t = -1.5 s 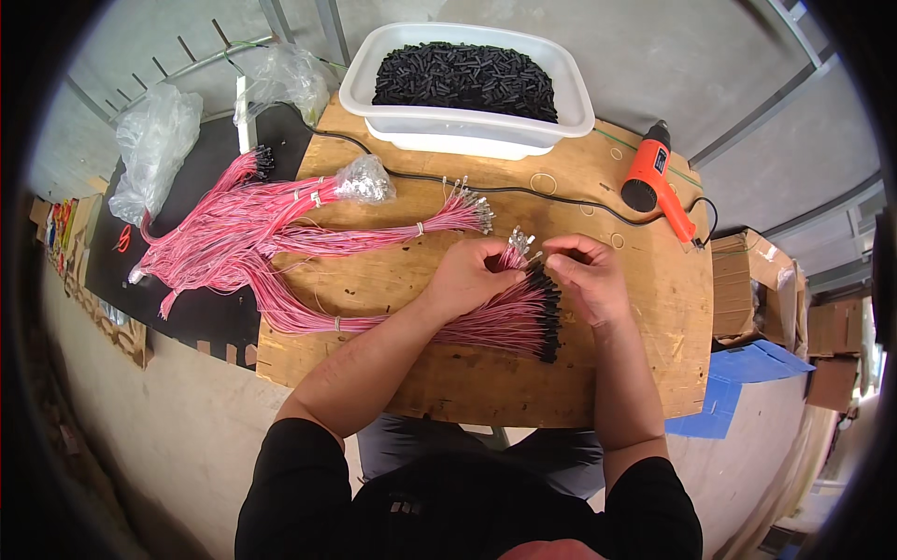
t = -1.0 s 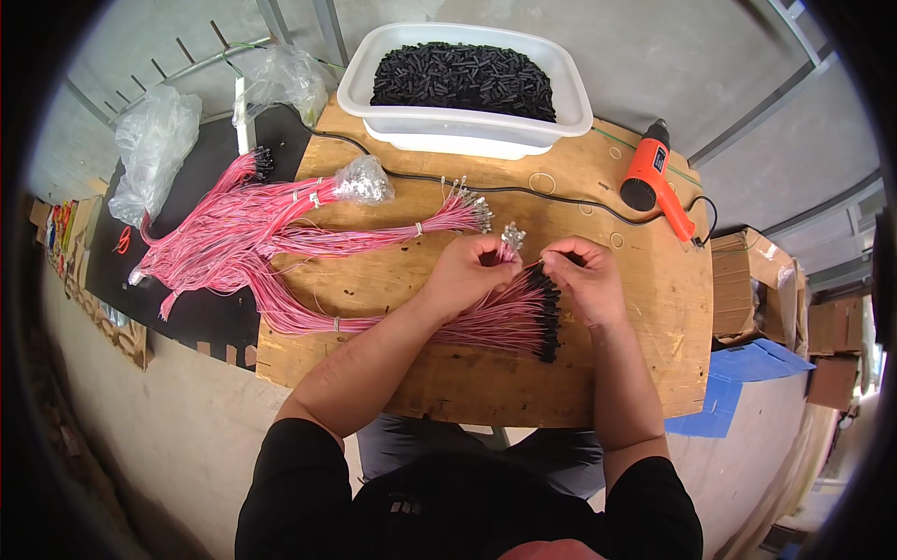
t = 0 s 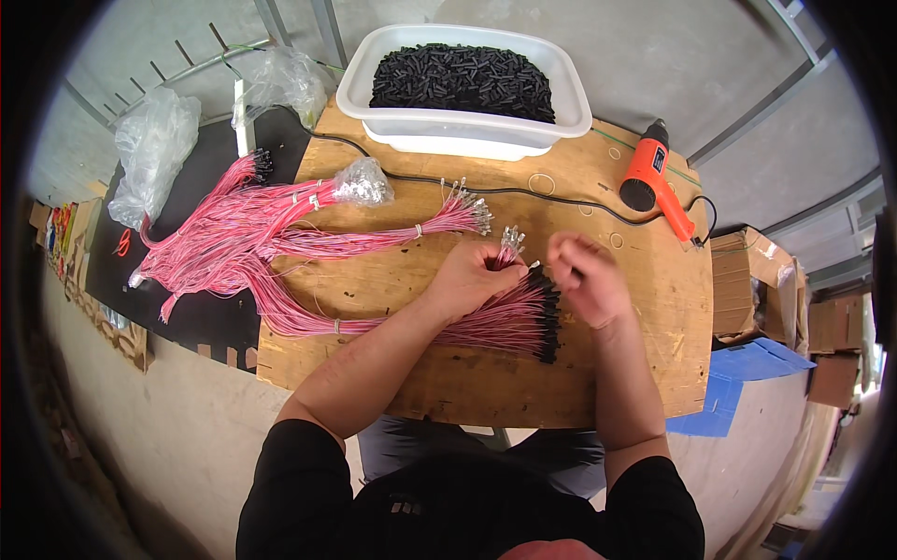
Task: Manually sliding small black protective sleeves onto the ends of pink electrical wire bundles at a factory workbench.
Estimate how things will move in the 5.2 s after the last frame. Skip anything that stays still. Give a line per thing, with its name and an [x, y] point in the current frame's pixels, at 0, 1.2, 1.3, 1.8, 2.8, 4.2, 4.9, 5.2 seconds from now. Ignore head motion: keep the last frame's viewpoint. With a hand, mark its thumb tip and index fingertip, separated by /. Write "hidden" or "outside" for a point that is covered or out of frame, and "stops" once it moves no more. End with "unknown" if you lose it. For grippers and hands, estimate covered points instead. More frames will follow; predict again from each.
right hand: [565, 250]/[558, 241] [547, 257]/[546, 247] [547, 256]/[545, 247] [548, 260]/[546, 249] [547, 262]/[544, 255] unknown

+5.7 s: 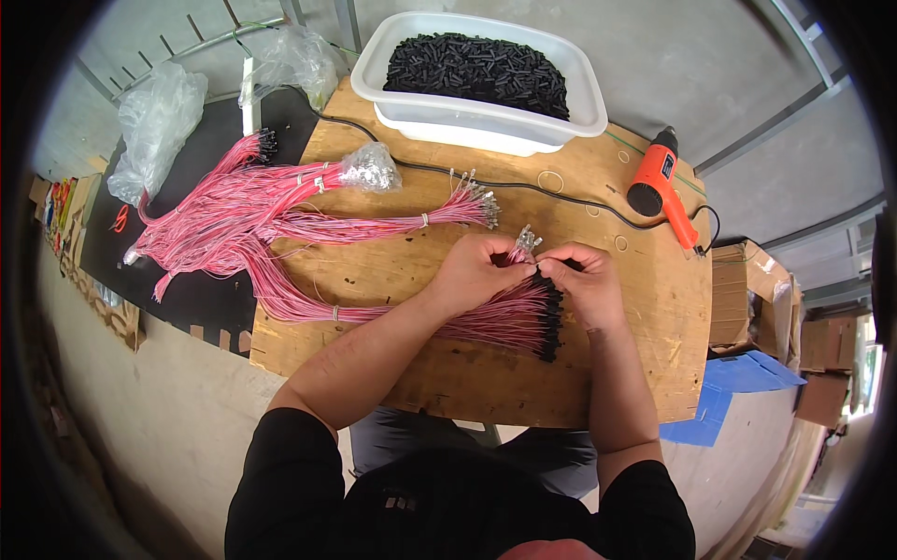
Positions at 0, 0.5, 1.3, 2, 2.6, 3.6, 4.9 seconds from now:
small black sleeve: hidden [580, 239] [564, 243] [545, 255] [543, 258] [550, 261] hidden
right hand: [545, 265]/[541, 259] [588, 240]/[584, 226] [572, 242]/[568, 238] [551, 257]/[552, 246] [550, 256]/[548, 248] [565, 252]/[555, 251] [541, 264]/[541, 255]

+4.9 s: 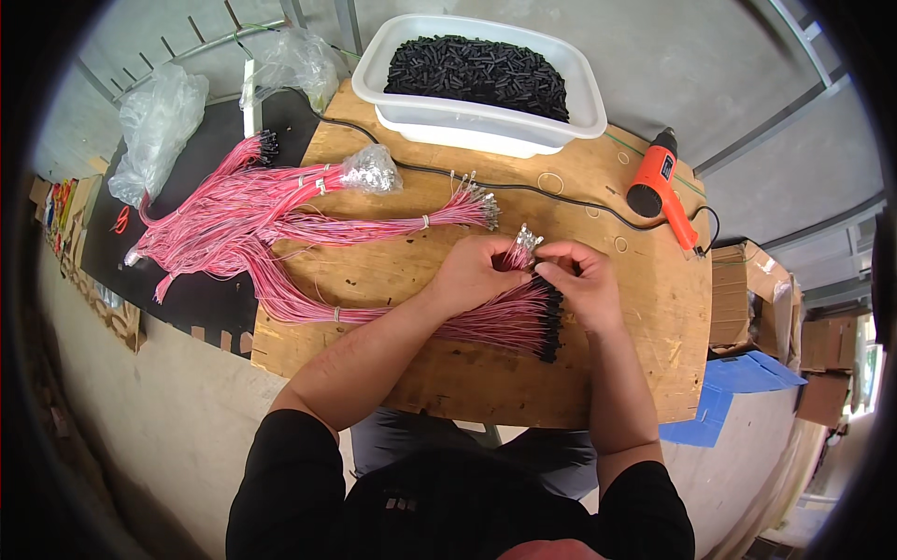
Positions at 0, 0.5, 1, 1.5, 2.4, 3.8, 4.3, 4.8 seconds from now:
left hand: [527, 278]/[526, 263] [527, 282]/[518, 268] [525, 273]/[521, 269] [539, 269]/[536, 271] [528, 259]/[528, 262] stops
right hand: [542, 265]/[542, 256] [537, 263]/[542, 264] [541, 262]/[544, 264] [555, 257]/[557, 259] [593, 239]/[589, 228] [554, 255]/[551, 244] stops

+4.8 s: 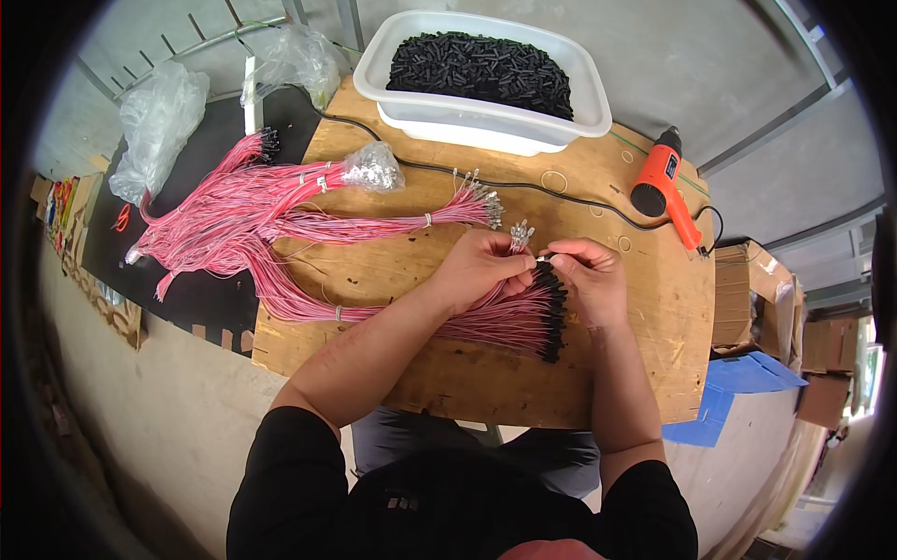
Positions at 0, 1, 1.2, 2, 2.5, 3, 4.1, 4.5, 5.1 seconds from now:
right hand: [554, 258]/[552, 246] [569, 246]/[556, 245] [569, 247]/[558, 248] [562, 251]/[553, 251] [558, 251]/[553, 242] [551, 258]/[548, 254] [606, 232]/[602, 222] [599, 229]/[580, 235] [563, 253]/[559, 243]

